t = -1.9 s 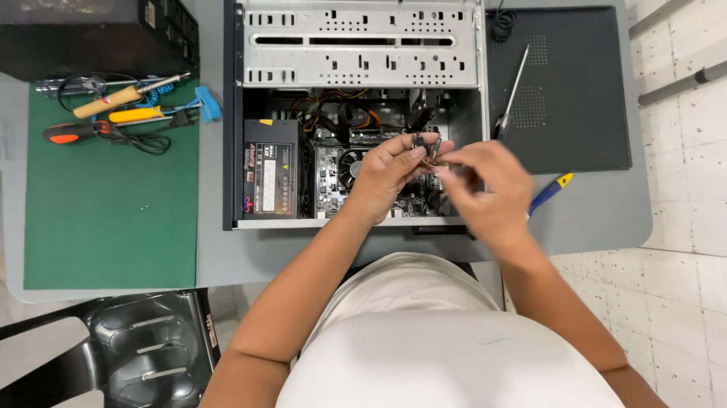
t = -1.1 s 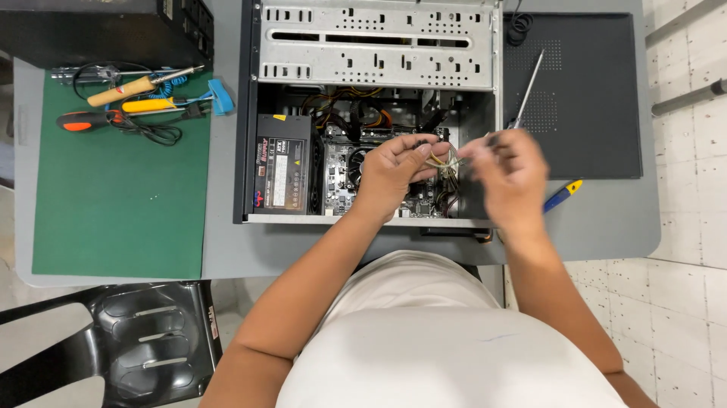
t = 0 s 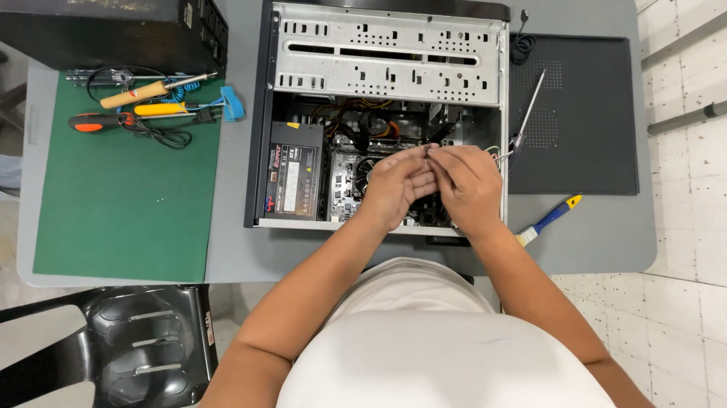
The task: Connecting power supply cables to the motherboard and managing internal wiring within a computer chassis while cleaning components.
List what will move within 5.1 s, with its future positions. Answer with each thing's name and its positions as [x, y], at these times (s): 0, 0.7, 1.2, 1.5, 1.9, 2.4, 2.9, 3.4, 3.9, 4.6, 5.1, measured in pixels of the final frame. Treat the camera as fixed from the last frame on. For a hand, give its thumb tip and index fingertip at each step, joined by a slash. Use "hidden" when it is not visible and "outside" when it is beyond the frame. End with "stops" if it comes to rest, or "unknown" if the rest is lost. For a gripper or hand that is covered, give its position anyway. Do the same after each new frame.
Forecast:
bundle of thin multicolored connector wires: [437, 159] [446, 171] [440, 177] [441, 178] [440, 179] [436, 181] [447, 184] [452, 162] [455, 158] [475, 156] [479, 150]
left hand: [424, 158]/[433, 146] [441, 160]/[440, 150] [437, 161]/[434, 154] [437, 159]/[434, 150] [436, 157]/[433, 152] [434, 157]/[433, 155] [451, 154]/[448, 148] [432, 131]/[430, 132] [406, 115]/[404, 118] [403, 134]/[405, 140] [468, 136]/[467, 137]
right hand: [431, 156]/[428, 153] [449, 156]/[453, 143] [441, 164]/[448, 149] [445, 161]/[449, 150] [441, 163]/[442, 160] [435, 168]/[437, 162] [452, 165]/[453, 157] [471, 167]/[471, 159] [493, 171]/[492, 171] [607, 125]/[589, 134] [517, 139]/[518, 90]

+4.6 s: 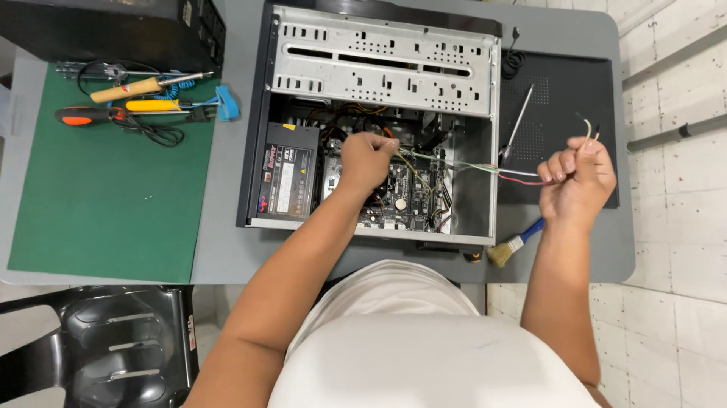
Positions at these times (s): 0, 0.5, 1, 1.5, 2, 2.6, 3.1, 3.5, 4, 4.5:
bundle of thin multicolored connector wires: [466, 165] [470, 160] [459, 168] [454, 174] [449, 172] [451, 179] [448, 192] [464, 193] [469, 195] [456, 196]
left hand: [396, 141]/[398, 147] [459, 146]/[458, 146] [455, 152]/[452, 151] [455, 150]/[452, 151] [438, 140]/[441, 141] [445, 155]/[446, 154] [423, 164]/[424, 163] [393, 152]/[380, 160] [386, 149]/[380, 157] [380, 153]/[385, 153]
right hand: [590, 139]/[574, 148] [506, 150]/[508, 103] [464, 157]/[467, 155] [460, 163]/[464, 157] [459, 156]/[458, 151] [458, 163]/[457, 155] [442, 177]/[441, 179] [446, 188]/[454, 188] [450, 190]/[453, 196] [445, 189]/[439, 194]

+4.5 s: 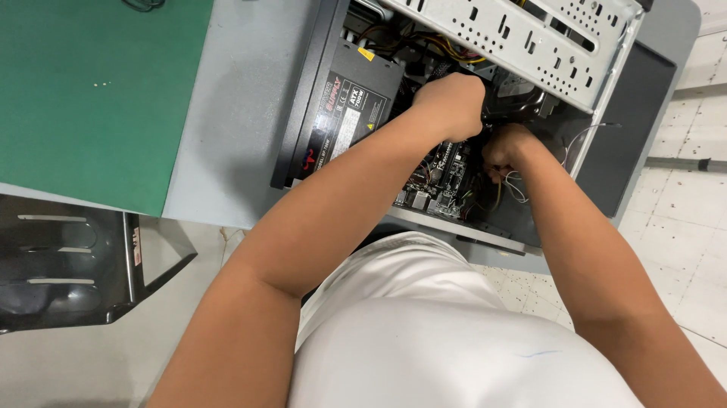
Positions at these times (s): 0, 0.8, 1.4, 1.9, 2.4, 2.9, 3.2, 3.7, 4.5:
bundle of thin multicolored connector wires: [508, 185] [506, 189] [531, 189] [519, 195] [519, 205] [517, 216] [529, 209] [542, 215] [543, 231]
left hand: [461, 119]/[465, 120] [462, 121]/[460, 123] [545, 172]/[556, 152] [532, 165]/[549, 154] [549, 195]/[569, 169] [555, 201]/[556, 190] [533, 187]/[548, 174] [541, 189]/[547, 177] [526, 215]/[544, 203]
right hand: [496, 173]/[490, 177] [507, 165]/[513, 171] [550, 212]/[556, 190] [550, 184]/[549, 177] [542, 191]/[544, 189] [540, 197]/[538, 195] [557, 195]/[553, 189] [551, 204]/[557, 195] [548, 214]/[551, 209]

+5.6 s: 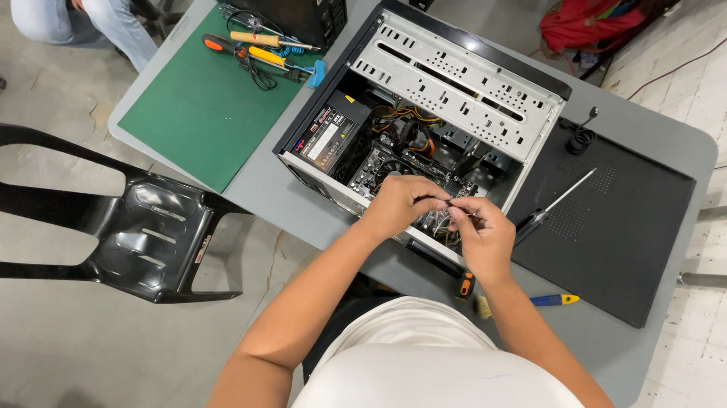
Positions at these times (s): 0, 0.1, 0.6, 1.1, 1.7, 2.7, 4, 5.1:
left hand: [444, 202]/[449, 197] [445, 202]/[450, 197] [448, 204]/[452, 199] [445, 205]/[450, 197] [442, 210]/[443, 199] [456, 200]/[455, 192] [460, 199]/[449, 175] [456, 195]/[456, 183]
right hand: [455, 207]/[453, 202] [456, 207]/[455, 203] [460, 203]/[457, 201] [456, 214]/[457, 203] [452, 215]/[454, 205] [464, 207]/[465, 200] [465, 205]/[468, 198] [462, 213]/[464, 203]

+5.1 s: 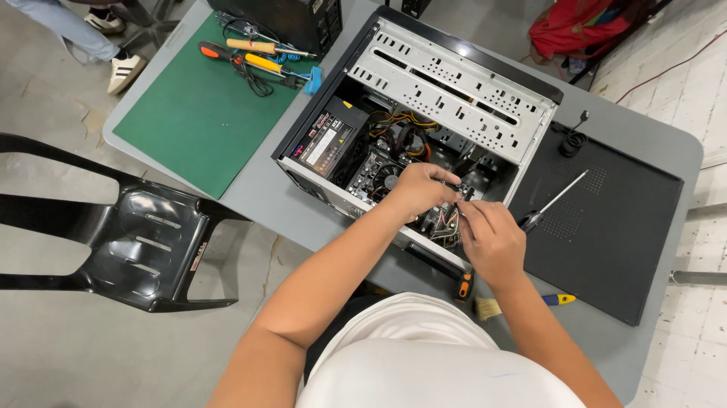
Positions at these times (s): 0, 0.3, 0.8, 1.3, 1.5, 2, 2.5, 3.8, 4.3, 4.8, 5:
bundle of thin multicolored connector wires: [448, 222] [446, 222] [457, 220] [445, 212] [445, 212] [445, 211] [445, 221] [455, 238] [453, 225] [465, 246] [461, 239]
left hand: [455, 195]/[455, 183] [457, 199]/[458, 189] [460, 207]/[464, 201] [451, 192]/[445, 190] [452, 188]/[446, 187] [454, 188]/[451, 190] [451, 193]/[448, 196] [417, 258]/[422, 262] [419, 237]/[407, 239] [341, 183]/[367, 186] [345, 165]/[368, 168]
right hand: [462, 212]/[463, 202] [458, 212]/[457, 205] [466, 204]/[465, 200] [462, 193]/[459, 185] [464, 191]/[460, 186] [465, 191]/[460, 188] [469, 197]/[469, 200] [446, 228]/[462, 231] [457, 227]/[467, 227] [468, 222]/[480, 227] [472, 225]/[471, 230]

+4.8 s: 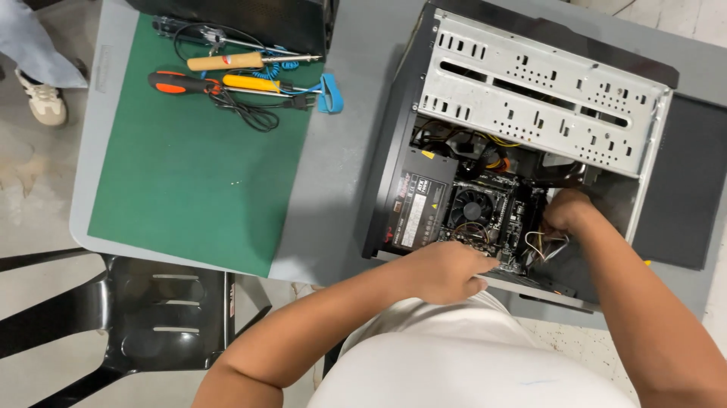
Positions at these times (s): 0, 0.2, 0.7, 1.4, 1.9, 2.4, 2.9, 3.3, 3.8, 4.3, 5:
left hand: [480, 283]/[493, 263] [481, 262]/[503, 252] [476, 254]/[499, 241] [480, 250]/[499, 238] [516, 207]/[524, 201] [541, 221]/[546, 215] [539, 222]/[545, 216] [524, 196]/[526, 187] [511, 198]/[514, 190] [512, 203]/[513, 196] [511, 205]/[511, 200]
right hand: [544, 217]/[555, 218] [558, 227]/[559, 233] [557, 232]/[558, 235] [567, 232]/[566, 227] [550, 228]/[545, 225] [549, 229]/[545, 225] [546, 228]/[542, 226] [572, 223]/[571, 231] [554, 223]/[560, 219] [552, 224]/[558, 222] [545, 213]/[549, 213]

